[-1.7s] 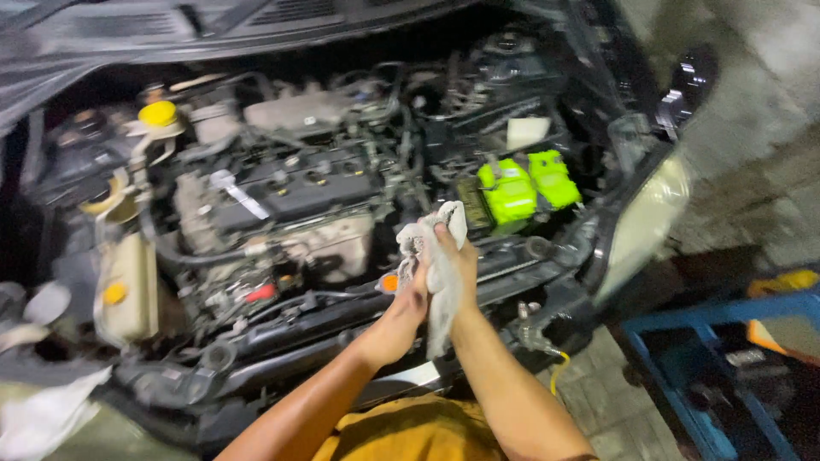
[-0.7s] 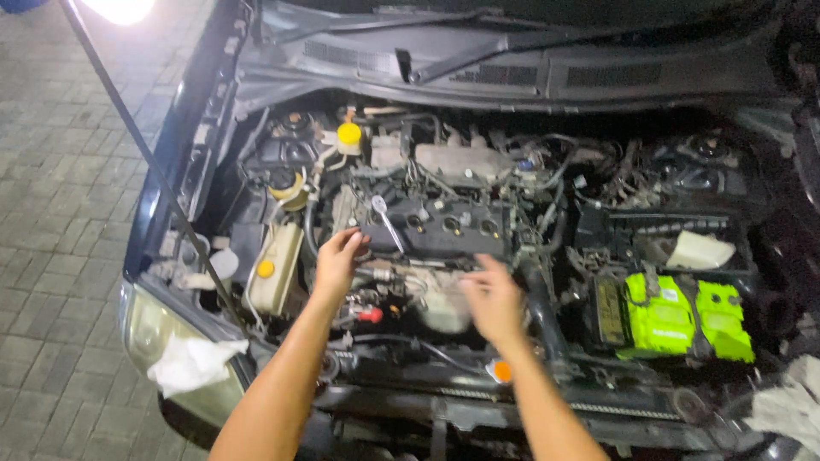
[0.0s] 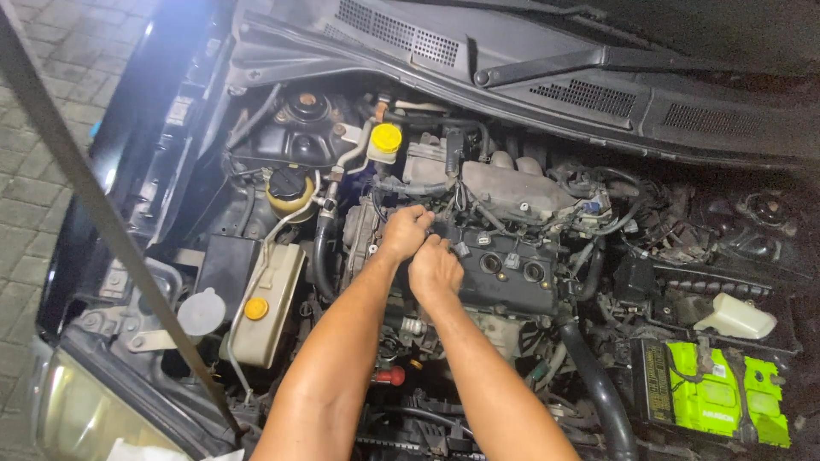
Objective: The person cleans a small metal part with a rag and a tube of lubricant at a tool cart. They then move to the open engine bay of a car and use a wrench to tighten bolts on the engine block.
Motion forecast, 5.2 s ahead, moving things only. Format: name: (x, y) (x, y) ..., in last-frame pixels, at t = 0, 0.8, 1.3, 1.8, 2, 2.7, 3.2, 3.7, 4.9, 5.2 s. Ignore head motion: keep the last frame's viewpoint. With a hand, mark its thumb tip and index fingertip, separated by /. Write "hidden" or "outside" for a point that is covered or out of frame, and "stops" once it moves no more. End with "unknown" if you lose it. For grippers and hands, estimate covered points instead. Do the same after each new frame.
chrome ratchet wrench: (430, 237) (441, 238) (442, 238) (443, 238) (445, 239) (445, 234) (448, 235) (445, 227) (444, 222) (439, 230)
left hand: (433, 214)/(428, 227) (427, 213)/(429, 224) (425, 217)/(430, 224) (421, 215)/(426, 227) (425, 214)/(425, 226) (426, 214)/(430, 224) (431, 212)/(433, 220) (425, 209)/(428, 214) (419, 213)/(421, 222) (424, 209)/(424, 206)
right hand: (426, 258)/(430, 247) (440, 251)/(440, 247) (441, 249)/(443, 246) (443, 246)/(443, 244) (440, 250)/(441, 249) (443, 246)/(443, 243) (443, 246)/(441, 244) (443, 239)/(442, 236) (439, 232)/(441, 225) (424, 247)/(439, 238)

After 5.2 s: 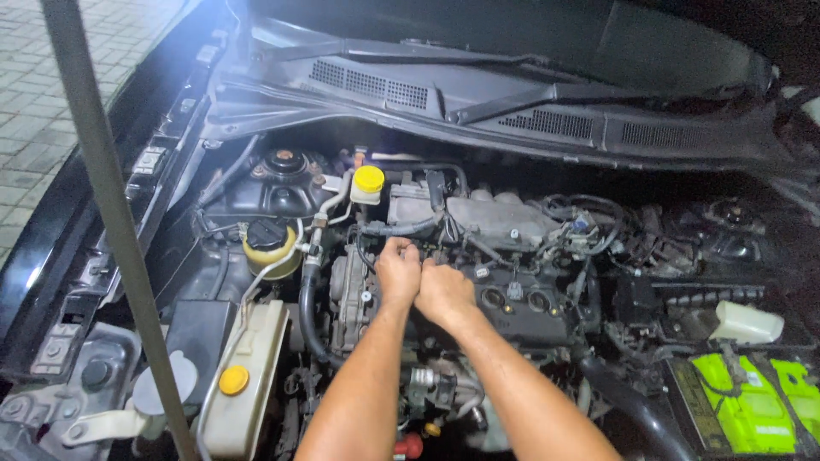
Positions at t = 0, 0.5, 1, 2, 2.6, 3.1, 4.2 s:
chrome ratchet wrench: (429, 266) (432, 268) (432, 260) (430, 259) (443, 263) (418, 304) (403, 299)
left hand: (411, 247)/(410, 245) (411, 248)/(413, 259) (403, 247)/(404, 261) (403, 246)/(404, 261) (406, 247)/(410, 265) (410, 252)/(410, 268) (388, 284)/(366, 248)
right hand: (416, 283)/(430, 275) (433, 278)/(435, 278) (424, 276)/(429, 255) (422, 275)/(430, 259) (427, 276)/(431, 266) (400, 289)/(404, 292) (388, 247)/(395, 257)

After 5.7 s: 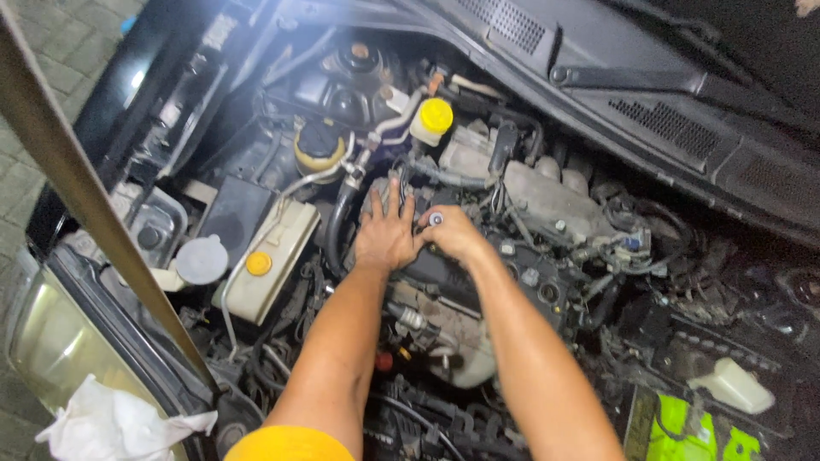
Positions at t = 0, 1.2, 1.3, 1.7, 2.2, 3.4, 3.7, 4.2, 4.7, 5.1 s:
chrome ratchet wrench: (448, 236) (444, 238) (435, 252) (449, 233) (452, 225) (452, 223) (434, 252) (444, 235) (449, 220) (448, 223)
right hand: (419, 239)/(420, 225) (420, 235)/(424, 213) (409, 223)/(424, 219) (429, 239)/(420, 214) (423, 234)/(426, 221) (426, 238)/(423, 218) (412, 227)/(432, 223) (415, 232)/(427, 219) stops

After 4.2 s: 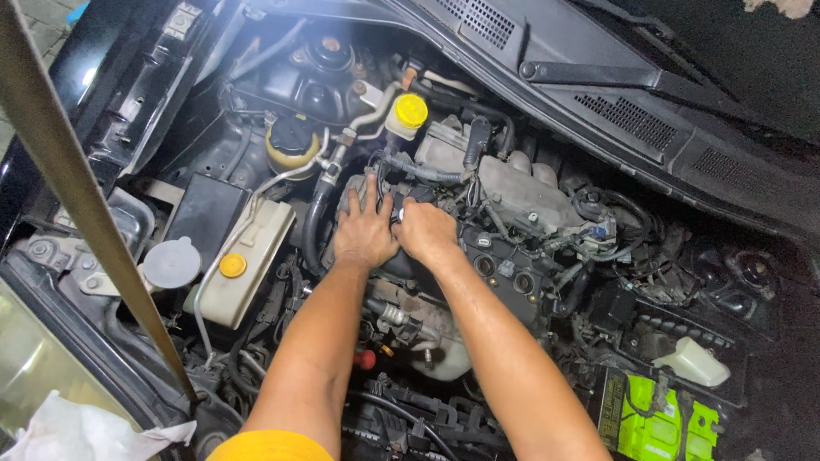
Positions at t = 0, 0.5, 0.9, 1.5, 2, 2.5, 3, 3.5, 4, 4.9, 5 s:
chrome ratchet wrench: (424, 230) (429, 215) (427, 218) (427, 210) (430, 205) (433, 211) (428, 227) (429, 231) (433, 212) (428, 207) (434, 215)

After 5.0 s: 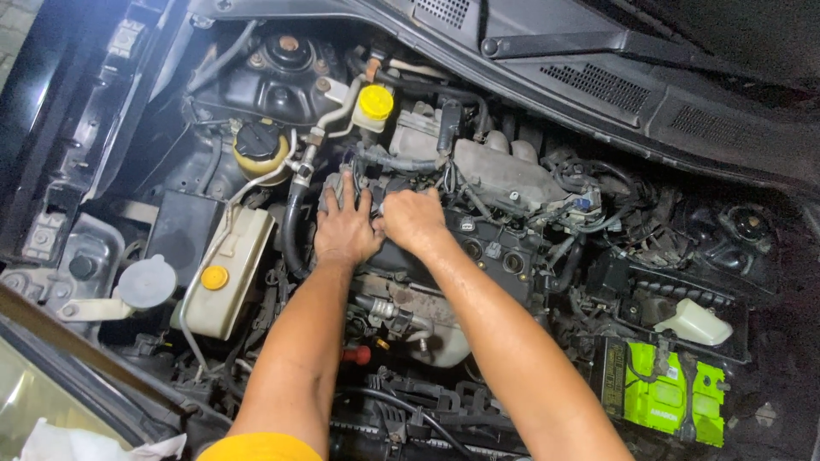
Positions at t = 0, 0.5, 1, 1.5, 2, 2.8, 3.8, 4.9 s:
chrome ratchet wrench: (410, 206) (405, 243) (402, 243) (410, 203) (407, 195) (408, 199) (418, 223) (418, 205)
left hand: (379, 230)/(365, 193) (379, 228)/(365, 193) (377, 228)/(365, 193) (383, 231)/(366, 193) (383, 230)/(367, 193) (383, 230)/(367, 193) (388, 228)/(395, 211) (393, 226)/(386, 224)

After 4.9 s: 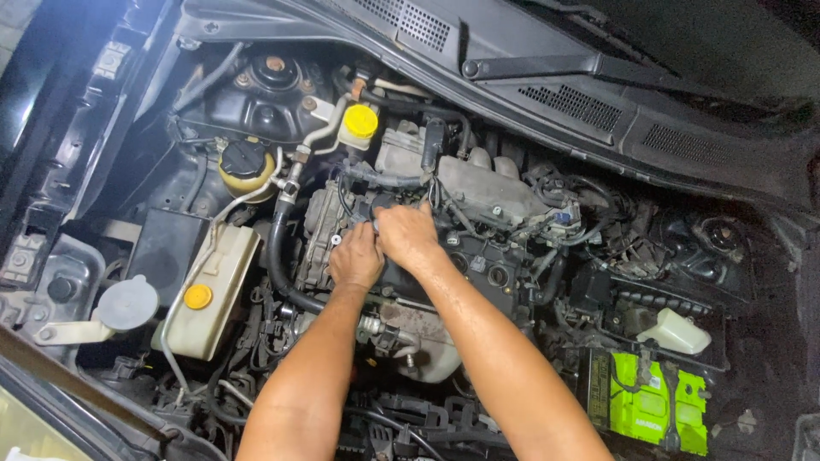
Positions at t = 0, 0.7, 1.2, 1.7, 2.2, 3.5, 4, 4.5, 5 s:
chrome ratchet wrench: (402, 220) (402, 235) (404, 228) (406, 219) (405, 230) (386, 267) (393, 259) (394, 260) (389, 265)

